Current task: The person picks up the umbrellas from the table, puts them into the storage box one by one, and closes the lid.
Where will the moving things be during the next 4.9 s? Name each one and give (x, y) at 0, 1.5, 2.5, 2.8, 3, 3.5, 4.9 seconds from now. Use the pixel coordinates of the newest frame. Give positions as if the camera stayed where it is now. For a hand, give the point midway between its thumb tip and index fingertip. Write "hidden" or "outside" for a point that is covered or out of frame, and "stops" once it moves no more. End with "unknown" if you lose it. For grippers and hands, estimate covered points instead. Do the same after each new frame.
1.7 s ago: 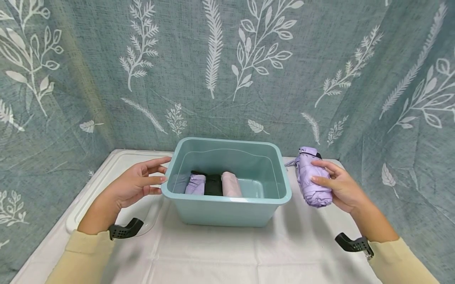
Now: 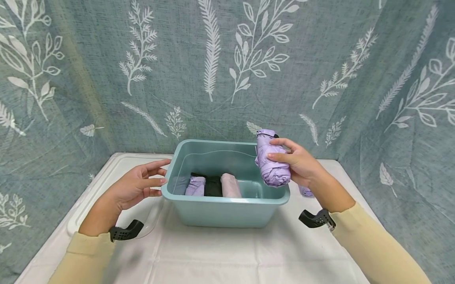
thick lavender folded umbrella: (272, 159) (246, 151) (238, 158) (237, 161) (237, 162) (235, 168) (232, 180)
right hand: (259, 150) (233, 141) (224, 149) (222, 152) (222, 154) (218, 160) (215, 177)

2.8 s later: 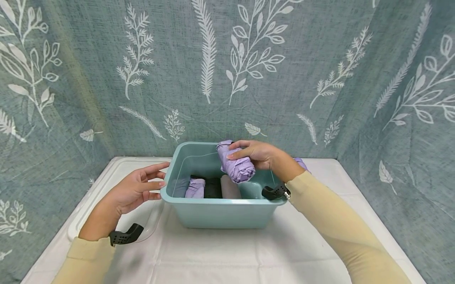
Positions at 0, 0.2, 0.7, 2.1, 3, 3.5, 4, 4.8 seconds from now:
thick lavender folded umbrella: (235, 162) (235, 163) (233, 169) (231, 181) (235, 184) (236, 186) stops
right hand: (221, 153) (220, 155) (216, 161) (214, 178) (218, 184) (223, 186) (223, 183) (227, 186)

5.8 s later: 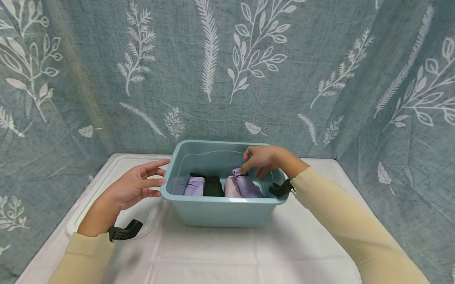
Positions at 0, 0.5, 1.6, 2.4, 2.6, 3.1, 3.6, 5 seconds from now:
right hand: (232, 166) (238, 159) (268, 146) (297, 148) (301, 150) (302, 154) (298, 160) (285, 168)

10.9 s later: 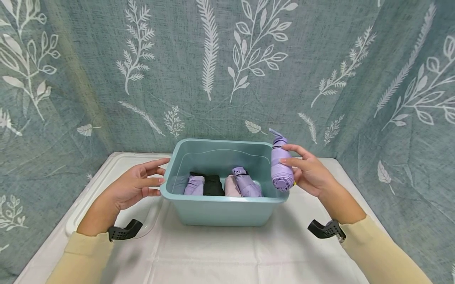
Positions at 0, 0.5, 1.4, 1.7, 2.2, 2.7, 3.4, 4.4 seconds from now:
slim lavender folded umbrella with yellow mark: (282, 164) (270, 159) (256, 159) (252, 161) (251, 168) (251, 169) (251, 177) (244, 181)
right hand: (271, 154) (261, 148) (242, 149) (237, 151) (234, 159) (233, 161) (233, 167) (238, 176)

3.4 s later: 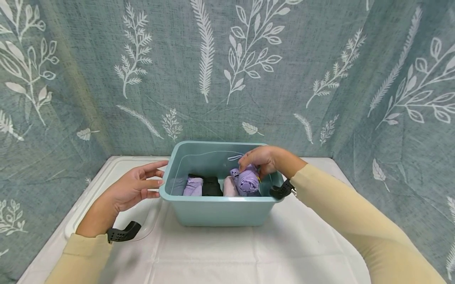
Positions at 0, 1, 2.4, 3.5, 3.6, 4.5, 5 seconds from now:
right hand: (230, 168) (236, 177) (242, 162) (260, 164) (261, 165) (268, 187) (265, 198)

